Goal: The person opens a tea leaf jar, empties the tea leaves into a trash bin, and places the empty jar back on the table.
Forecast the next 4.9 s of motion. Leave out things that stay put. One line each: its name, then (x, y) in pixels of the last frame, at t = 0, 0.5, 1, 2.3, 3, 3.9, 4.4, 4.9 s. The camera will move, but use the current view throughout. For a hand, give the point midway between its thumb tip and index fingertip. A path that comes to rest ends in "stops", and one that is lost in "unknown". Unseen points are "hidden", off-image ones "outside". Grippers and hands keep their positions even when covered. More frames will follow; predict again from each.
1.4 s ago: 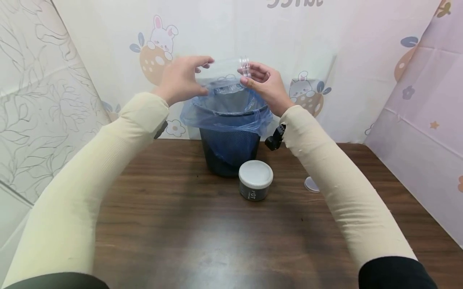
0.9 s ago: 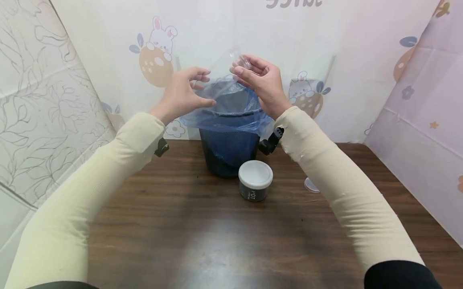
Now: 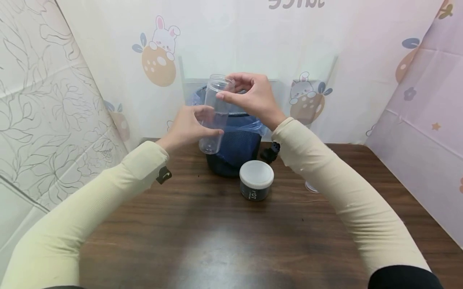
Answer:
tall clear plastic jar: (215, 114) (211, 131) (209, 147) (212, 172) stops
left hand: (226, 121) (223, 137) (222, 155) (223, 180) (223, 179) (204, 185) (244, 196) (257, 187)
right hand: (228, 85) (221, 104) (216, 127) (218, 158) (219, 160) (257, 168) (260, 174) (258, 175)

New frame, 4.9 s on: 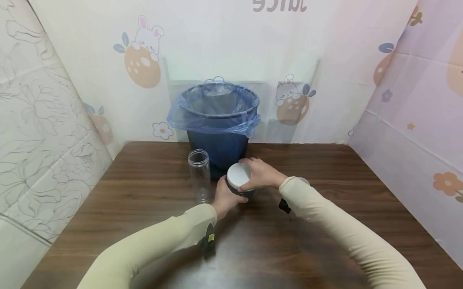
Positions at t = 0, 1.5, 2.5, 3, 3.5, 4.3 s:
left hand: (245, 188) (252, 183) (249, 184) (249, 180) (249, 182) (249, 187)

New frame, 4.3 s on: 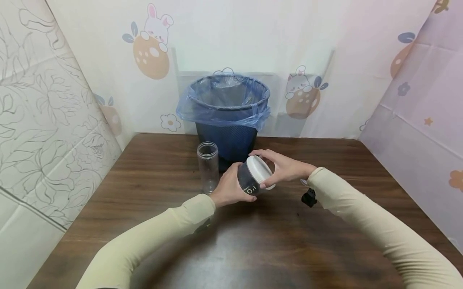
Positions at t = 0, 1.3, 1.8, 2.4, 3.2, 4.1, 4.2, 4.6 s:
wide clear tea leaf jar with white lettering: (251, 178) (247, 183) (245, 182) (246, 185) hidden (245, 188) stops
white round jar lid: (260, 171) (256, 175) (255, 176) (257, 180) (257, 182) stops
right hand: (263, 172) (260, 175) (258, 172) (254, 170) (258, 163) (256, 185) (255, 182) (254, 174)

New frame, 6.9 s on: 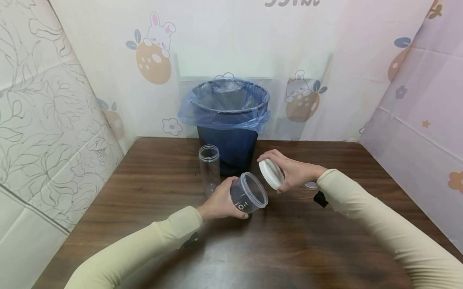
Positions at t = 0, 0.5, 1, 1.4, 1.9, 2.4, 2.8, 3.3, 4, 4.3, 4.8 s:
wide clear tea leaf jar with white lettering: (249, 193) (249, 193) (250, 194) (247, 194) (248, 195) (249, 195) (249, 189) (253, 176) (252, 144) (246, 129) (224, 101)
white round jar lid: (271, 173) (277, 169) (278, 170) (277, 173) (281, 173) (281, 173) (284, 172) stops
left hand: (250, 197) (252, 198) (252, 198) (250, 199) (250, 199) (251, 200) (252, 194) (256, 181) (253, 149) (248, 134) (231, 107)
right hand: (275, 177) (280, 170) (282, 170) (282, 173) (286, 173) (287, 173) (285, 167) (279, 138) (283, 98) (283, 91) (284, 86)

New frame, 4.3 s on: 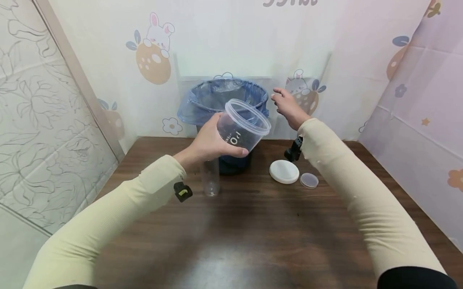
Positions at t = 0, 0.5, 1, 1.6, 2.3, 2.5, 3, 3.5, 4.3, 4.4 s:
wide clear tea leaf jar with white lettering: (243, 127) (221, 99) (208, 80) (209, 79) (212, 86) (212, 87) (212, 87) (214, 88) stops
left hand: (246, 132) (228, 105) (212, 80) (210, 78) (213, 86) (213, 85) (213, 86) (215, 86) stops
right hand: (281, 90) (282, 85) (268, 80) (270, 88) stops

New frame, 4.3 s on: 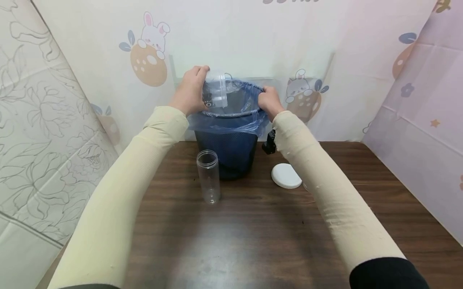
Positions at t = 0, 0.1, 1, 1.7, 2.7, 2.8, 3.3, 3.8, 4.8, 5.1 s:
left hand: (215, 88) (216, 88) (216, 87) (214, 83) (213, 82) (212, 81) (212, 78) (211, 78) (214, 76) (215, 74)

